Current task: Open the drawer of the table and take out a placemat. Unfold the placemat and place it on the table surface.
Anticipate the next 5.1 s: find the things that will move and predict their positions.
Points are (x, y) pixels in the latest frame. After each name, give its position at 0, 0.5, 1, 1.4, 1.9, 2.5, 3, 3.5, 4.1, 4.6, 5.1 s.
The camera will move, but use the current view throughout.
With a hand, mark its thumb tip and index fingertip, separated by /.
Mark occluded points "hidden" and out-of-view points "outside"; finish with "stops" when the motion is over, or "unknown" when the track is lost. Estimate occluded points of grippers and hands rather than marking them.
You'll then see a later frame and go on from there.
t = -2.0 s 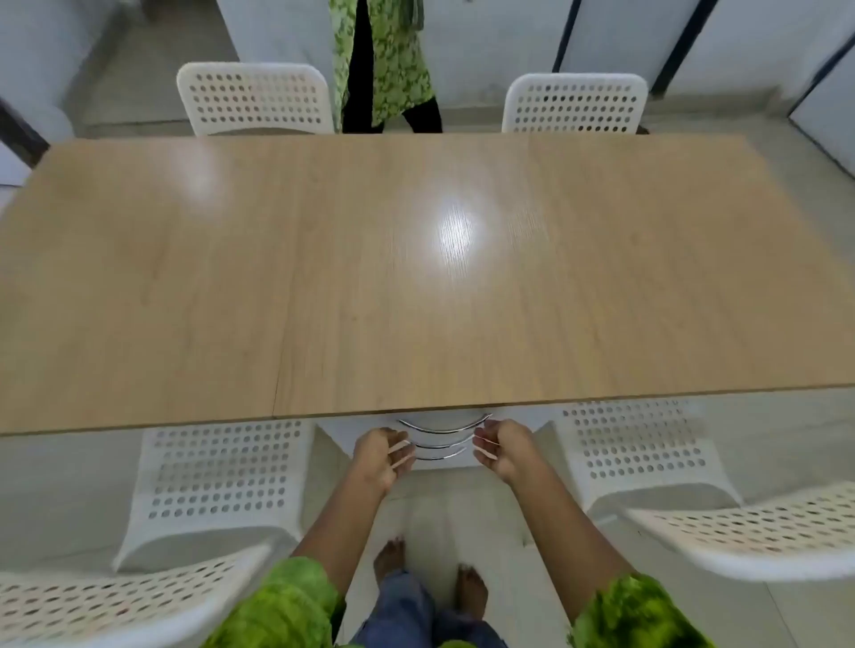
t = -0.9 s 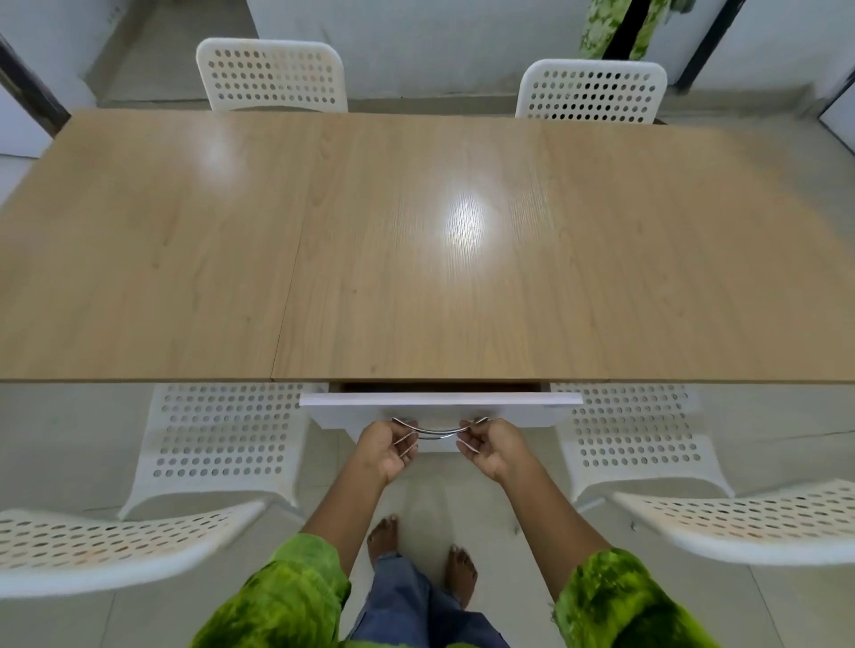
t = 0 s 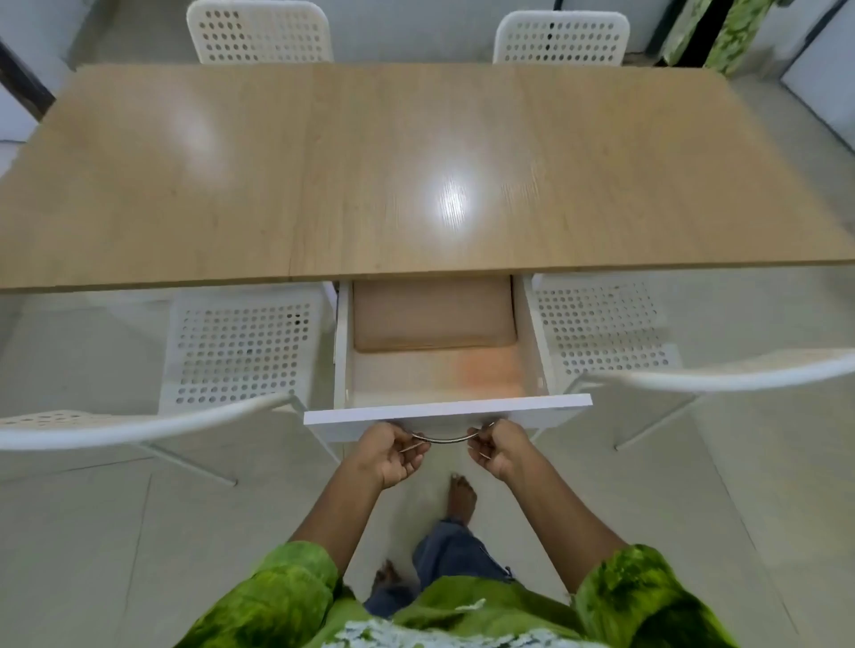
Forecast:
white drawer with metal handle: (444, 367) (456, 401) (434, 377) stops
tan placemat: hidden hidden hidden hidden hidden hidden hidden hidden hidden (441, 178) (401, 179)
tan placemat: (433, 314) (433, 314) (433, 314) (435, 364) (437, 384) (409, 280) (426, 203) (429, 205) (438, 198) hidden hidden
left hand: (410, 445)/(423, 437) (389, 490)/(395, 508) (405, 365)/(406, 366) (435, 333)/(415, 297) (441, 340)/(427, 314) (374, 218)/(376, 211) (404, 175)/(366, 154) (413, 223)/(413, 206) (415, 219)/(428, 187) (371, 205)/(368, 195) (377, 221)/(379, 219)
right hand: (487, 444)/(478, 428) (484, 516)/(486, 529) (484, 403)/(477, 397) (490, 380)/(487, 377) (494, 388)/(487, 378) (465, 294)/(461, 292) (467, 176)/(465, 157) (493, 194)/(483, 184) (509, 194)/(502, 187) (513, 203)/(515, 195) (420, 214)/(426, 199)

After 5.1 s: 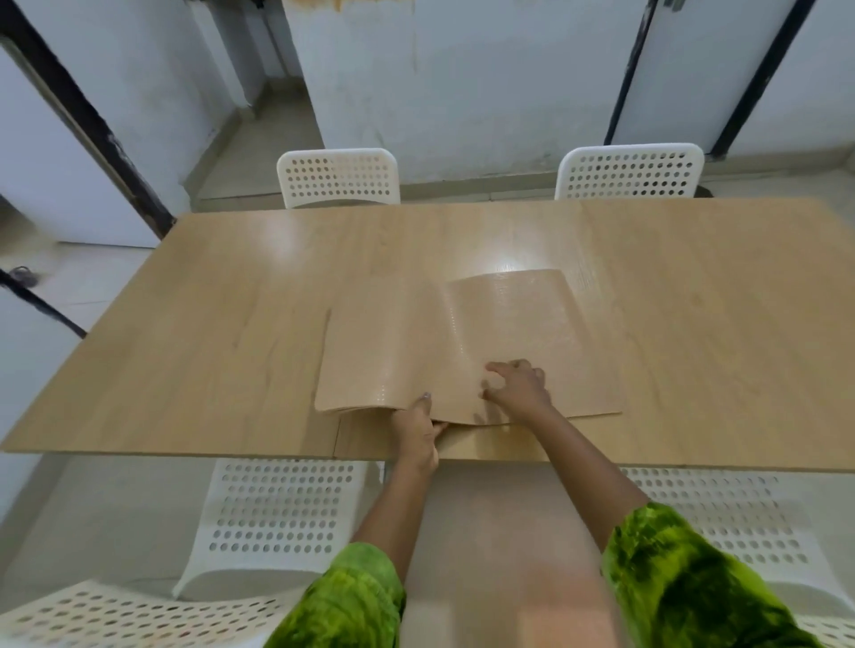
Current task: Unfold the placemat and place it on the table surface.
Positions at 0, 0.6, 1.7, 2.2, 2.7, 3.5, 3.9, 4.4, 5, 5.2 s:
tan placemat: (461, 347) (466, 347) (455, 356) (452, 358) (452, 358) (440, 369) (478, 380) (677, 355) outside (853, 376)
left hand: (432, 398)/(435, 392) (369, 376)/(380, 358) (326, 376)/(334, 359) (331, 347)/(344, 366) (326, 394)/(317, 403) (308, 386)/(307, 368) (342, 411)/(348, 393) (537, 371)/(549, 356) (698, 393)/(721, 378) (709, 407)/(698, 394)
right hand: (481, 387)/(487, 363) (344, 366)/(357, 343) (349, 362)/(351, 376) (354, 374)/(354, 381) (399, 381)/(395, 389) (567, 395)/(584, 393) (609, 385)/(603, 383) (841, 390)/(829, 382) outside outside

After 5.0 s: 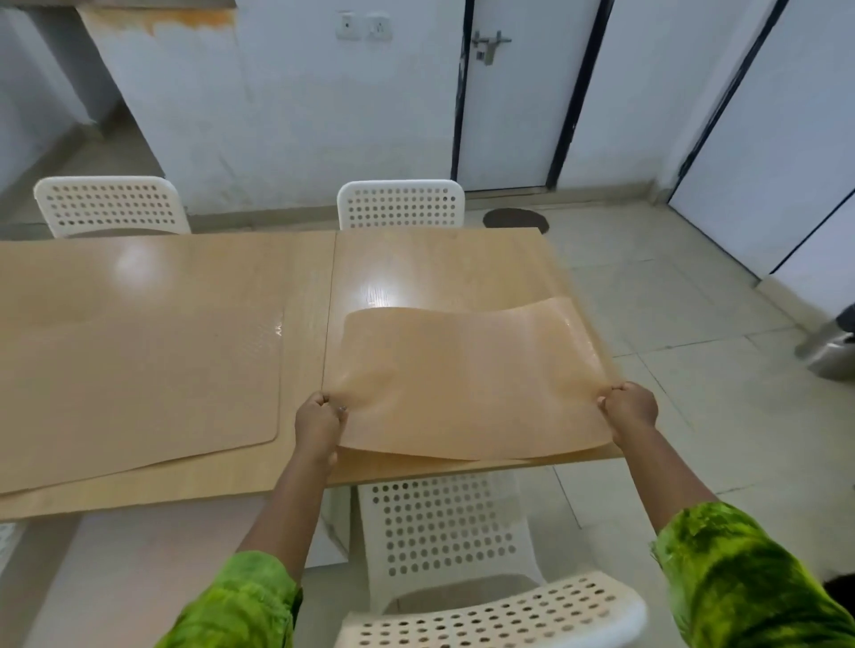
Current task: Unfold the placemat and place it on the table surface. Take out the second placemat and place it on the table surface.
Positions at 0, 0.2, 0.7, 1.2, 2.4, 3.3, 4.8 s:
left hand: (338, 414)/(349, 399) (352, 426)/(354, 414) (360, 436)/(348, 422) (375, 421)/(354, 395) (438, 340)/(403, 316) (475, 413)/(445, 375) outside
right hand: (606, 404)/(600, 402) (616, 403)/(610, 400) (613, 404)/(619, 400) (598, 402)/(605, 388) (533, 338)/(543, 322) (526, 392)/(537, 367) outside

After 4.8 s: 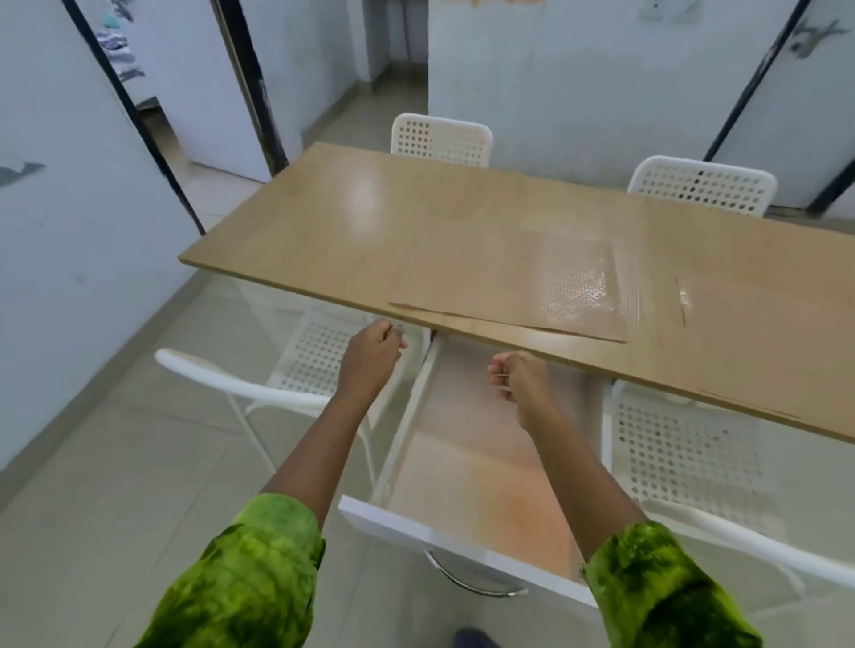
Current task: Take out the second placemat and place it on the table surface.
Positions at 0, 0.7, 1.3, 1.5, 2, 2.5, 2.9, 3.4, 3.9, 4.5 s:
tan placemat: (510, 281) (510, 281) (515, 288) (512, 284) (523, 278) (522, 277) (519, 276) (522, 271) (522, 267) (479, 267)
left hand: (397, 325)/(404, 344) (371, 289)/(379, 288) (376, 278)/(387, 283) (382, 275)/(394, 282) (424, 267)/(416, 240) (431, 283)/(428, 279) (429, 285)/(427, 278) (432, 296)/(435, 288) (443, 268)/(438, 276) (382, 251)/(397, 248)
right hand: (507, 363)/(496, 361) (396, 292)/(406, 282) (393, 298)/(405, 290) (408, 302)/(414, 296) (485, 338)/(475, 333) (556, 341)/(537, 338) (512, 318)/(509, 323) (436, 297)/(447, 304) (467, 283)/(463, 292) (512, 307)/(526, 312)

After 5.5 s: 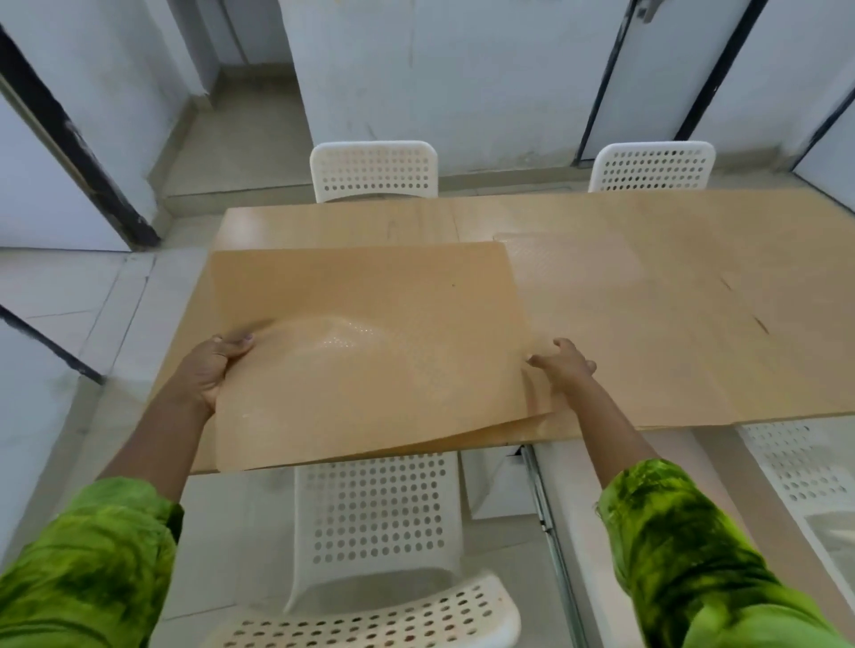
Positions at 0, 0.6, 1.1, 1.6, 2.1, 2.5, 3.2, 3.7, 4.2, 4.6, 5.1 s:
tan placemat: (377, 350) (326, 378) stops
left hand: (256, 342)/(266, 334) (195, 383)/(187, 349) (176, 387)/(176, 372) (292, 334)/(282, 308) (261, 327)/(253, 302) (285, 341)/(276, 314) (287, 391)/(274, 356) (318, 391)/(306, 354) (316, 394)/(305, 358) (346, 370)/(336, 344) (481, 362)/(484, 356)
right hand: (525, 354)/(553, 344) (469, 364)/(464, 366) (456, 375)/(464, 365) (340, 331)/(349, 310) (366, 311)/(379, 290) (395, 312)/(410, 291) (356, 379)/(380, 345) (364, 385)/(381, 352) (365, 388)/(382, 356) (414, 372)/(417, 352) (532, 385)/(530, 372)

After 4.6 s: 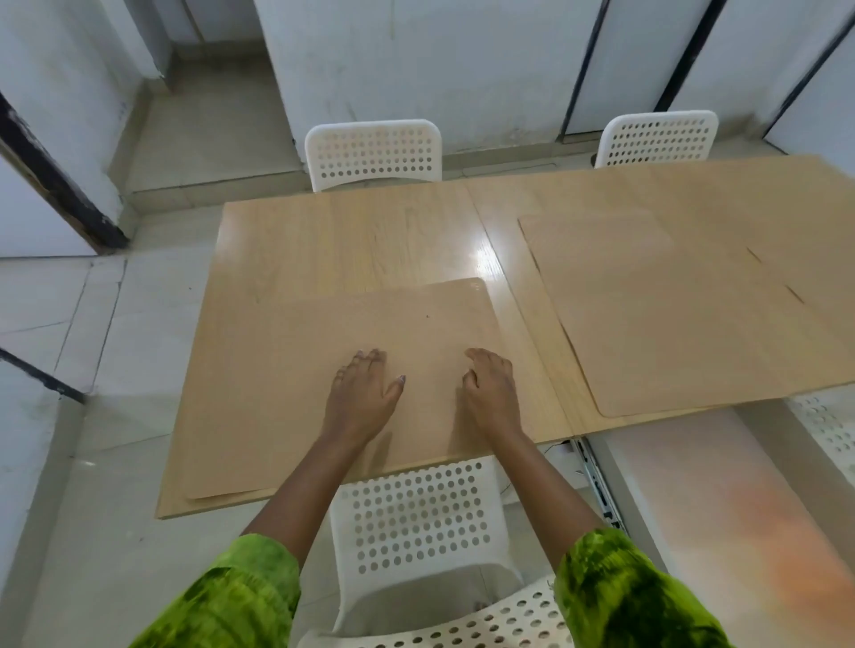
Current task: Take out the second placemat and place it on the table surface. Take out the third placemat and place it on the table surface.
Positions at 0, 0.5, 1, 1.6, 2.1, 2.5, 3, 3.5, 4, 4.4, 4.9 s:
left hand: (399, 374)/(380, 346) (544, 354)/(541, 347) (450, 360)/(452, 357) (240, 393)/(256, 391) (165, 315)/(186, 312) (165, 236)/(188, 242) (246, 160)/(260, 171) (289, 103)/(298, 113) (353, 101)/(358, 114) (406, 95)/(407, 107) (452, 96)/(453, 111)
right hand: (472, 370)/(468, 347) (593, 373)/(585, 360) (523, 370)/(511, 362) (340, 408)/(324, 401) (272, 348)/(254, 340) (253, 285)/(240, 273) (305, 221)/(295, 211) (319, 167)/(314, 159) (357, 161)/(355, 152) (397, 148)/(397, 141) (420, 135)/(428, 131)

